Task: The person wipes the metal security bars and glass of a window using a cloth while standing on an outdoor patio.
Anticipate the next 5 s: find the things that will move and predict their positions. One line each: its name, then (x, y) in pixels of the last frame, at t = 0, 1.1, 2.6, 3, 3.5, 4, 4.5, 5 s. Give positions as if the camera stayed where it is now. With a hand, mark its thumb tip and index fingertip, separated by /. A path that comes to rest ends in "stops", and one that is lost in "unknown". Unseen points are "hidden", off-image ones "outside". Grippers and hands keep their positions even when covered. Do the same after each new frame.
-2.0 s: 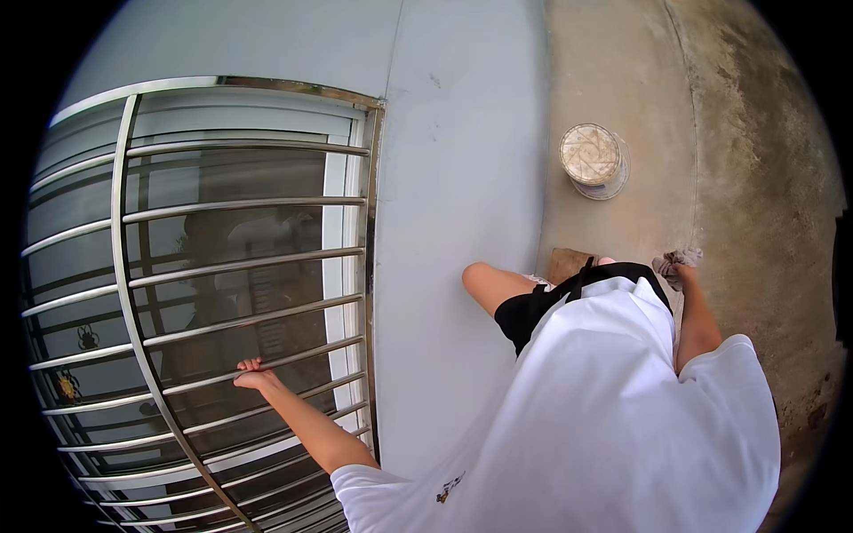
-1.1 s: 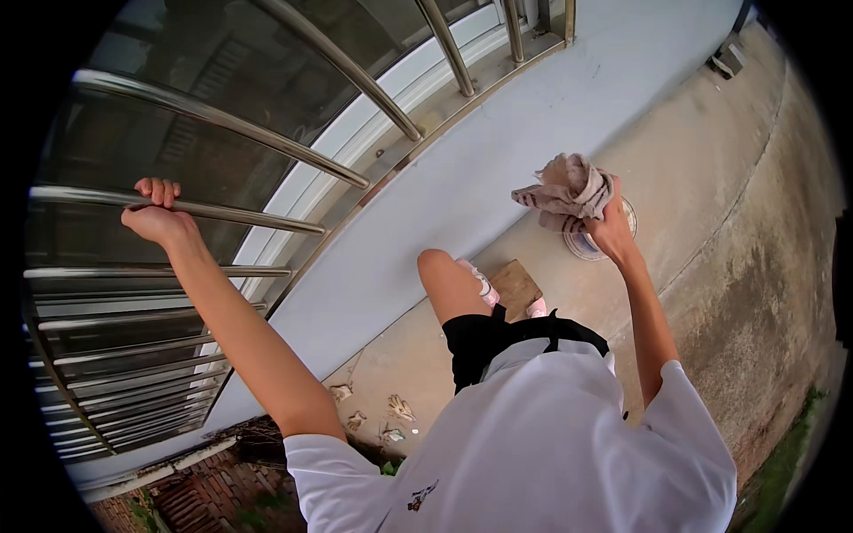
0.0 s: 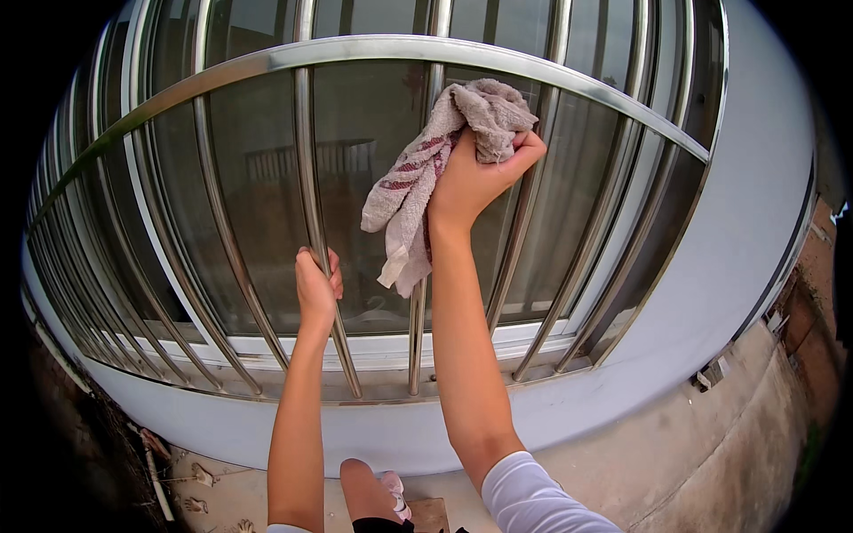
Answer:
pinkish-grey cloth with maroon stripes: (440, 163) (401, 170) (410, 400) outside outside (460, 465) (411, 219) (349, 182)
left hand: (307, 248)/(333, 270) (305, 244)/(329, 264) (305, 239)/(326, 258) (305, 241)/(328, 260) (309, 234)/(333, 253) (309, 231)/(327, 249) (328, 241)/(348, 248) (331, 316)/(316, 278)
right hand: (473, 119)/(510, 126) (402, 89)/(396, 95) (428, 408)/(436, 387) outside/(529, 526) outside (495, 453)/(480, 436) (458, 191)/(459, 160) (373, 102)/(403, 115)

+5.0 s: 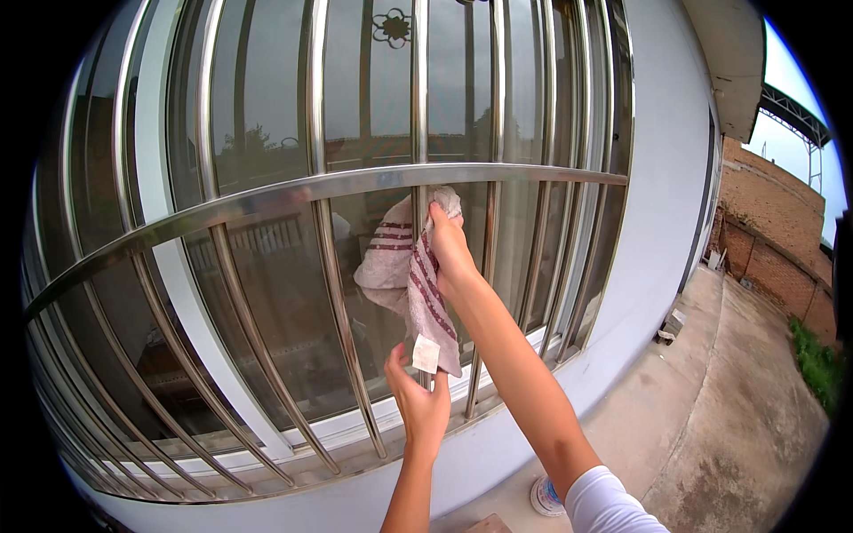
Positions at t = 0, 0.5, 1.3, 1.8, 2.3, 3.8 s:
pinkish-grey cloth with maroon stripes: (413, 266) (406, 257) (423, 251) (419, 244) (419, 250) (425, 411)
left hand: (438, 366)/(412, 344) (392, 278)/(385, 260) (432, 244)/(406, 213) (425, 207)/(413, 203) (424, 208)/(400, 208) (432, 424)/(426, 410)
right hand: (432, 205)/(437, 208) (422, 195)/(412, 208) (384, 198)/(389, 201) (396, 202)/(398, 201) (389, 197)/(391, 192) (417, 423)/(421, 399)

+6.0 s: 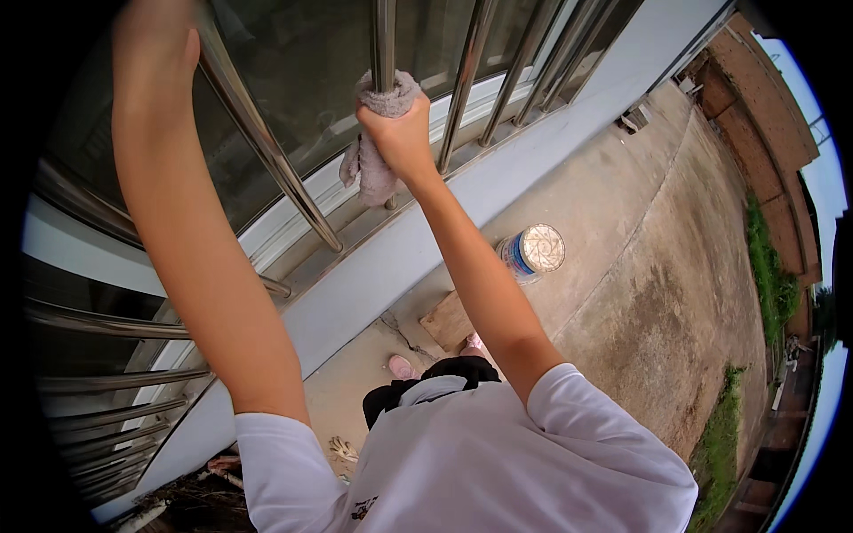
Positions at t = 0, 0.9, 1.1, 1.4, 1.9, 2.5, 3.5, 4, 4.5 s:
pinkish-grey cloth with maroon stripes: (378, 133) (386, 165) (380, 162) (393, 172) hidden hidden hidden hidden hidden
right hand: (360, 111)/(369, 94) (367, 168)/(382, 147) (368, 166)/(387, 146) (382, 154)/(400, 138) unknown

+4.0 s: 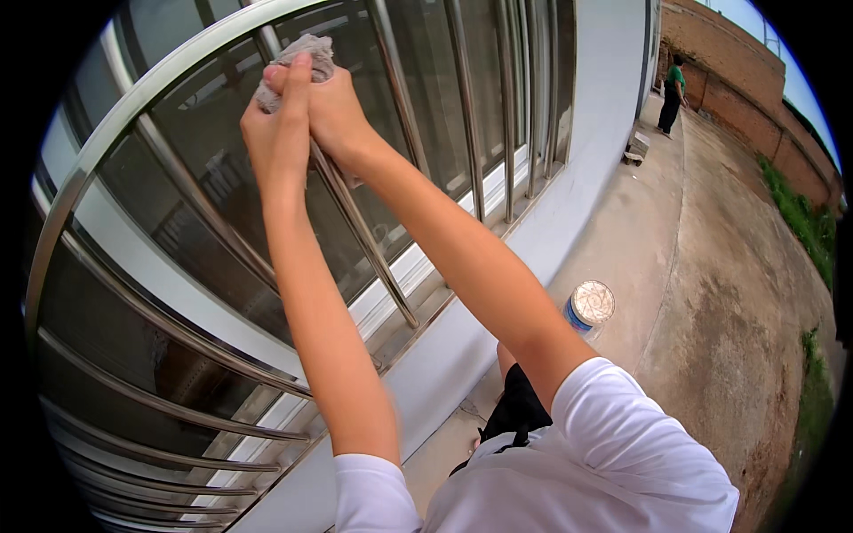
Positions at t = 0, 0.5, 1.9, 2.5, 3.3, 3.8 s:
pinkish-grey cloth with maroon stripes: (299, 69) hidden (403, 274) (355, 203) (305, 146) (393, 295)
left hand: (291, 62)/(288, 76) (364, 50)/(355, 59) (408, 283)/(383, 264) (372, 232)/(326, 206) (231, 214)/(239, 249) (228, 220)/(237, 251)
right hand: (271, 72)/(274, 88) (297, 71)/(304, 66) (386, 278)/(384, 269) (338, 204)/(344, 180) (280, 101)/(281, 122) (378, 305)/(378, 288)

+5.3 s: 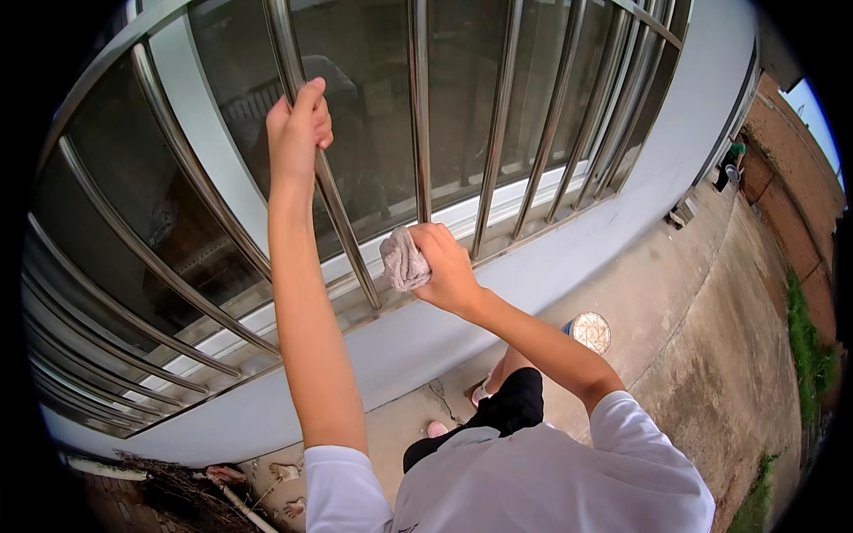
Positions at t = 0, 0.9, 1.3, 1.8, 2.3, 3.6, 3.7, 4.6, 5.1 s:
pinkish-grey cloth with maroon stripes: (404, 259) (262, 22) (266, 29) (291, 89) (276, 21) (275, 51) (274, 52) (373, 296) (370, 273)
left hand: (315, 77)/(306, 109) (317, 81)/(313, 111) (315, 85)/(310, 111) (243, 162)/(231, 134) (314, 26)/(295, 9) (201, 137)/(210, 142) (202, 137)/(210, 142) (204, 132)/(206, 143) (203, 133)/(203, 163)
right hand: (406, 267)/(399, 235) (245, 2)/(252, 5) (258, 2)/(258, 5) (275, 69)/(274, 70) outside/(259, 2) outside outside (354, 298)/(363, 285) (346, 275)/(360, 257)

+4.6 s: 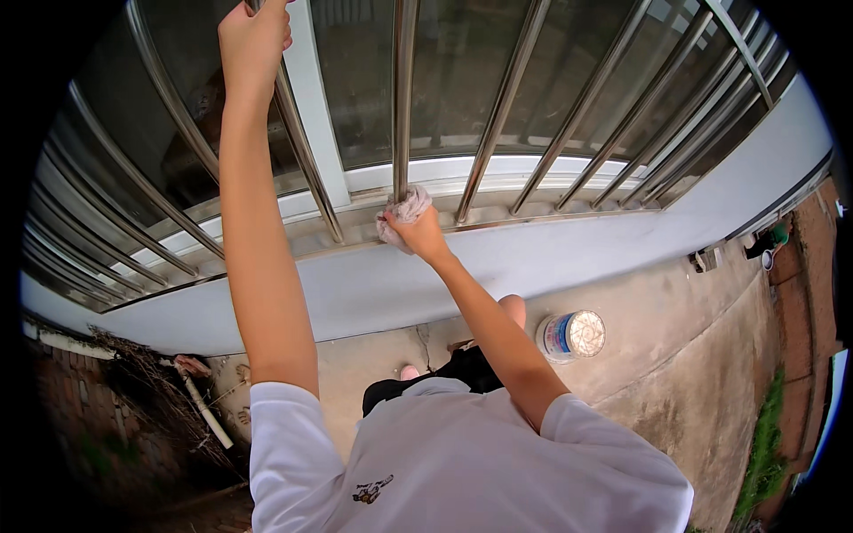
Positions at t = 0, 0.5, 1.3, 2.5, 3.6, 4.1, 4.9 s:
pinkish-grey cloth with maroon stripes: (404, 216) (414, 189) (399, 166) (408, 77) outside outside hidden
left hand: outside/(287, 5) outside/(278, 21) outside/(293, 2) outside/(279, 31) (266, 18)/(245, 19) outside/(466, 521) (601, 510)/(660, 469)
right hand: (384, 212)/(397, 202) (388, 183)/(408, 170) (379, 131)/(388, 129) (492, 80)/(435, 32) unknown

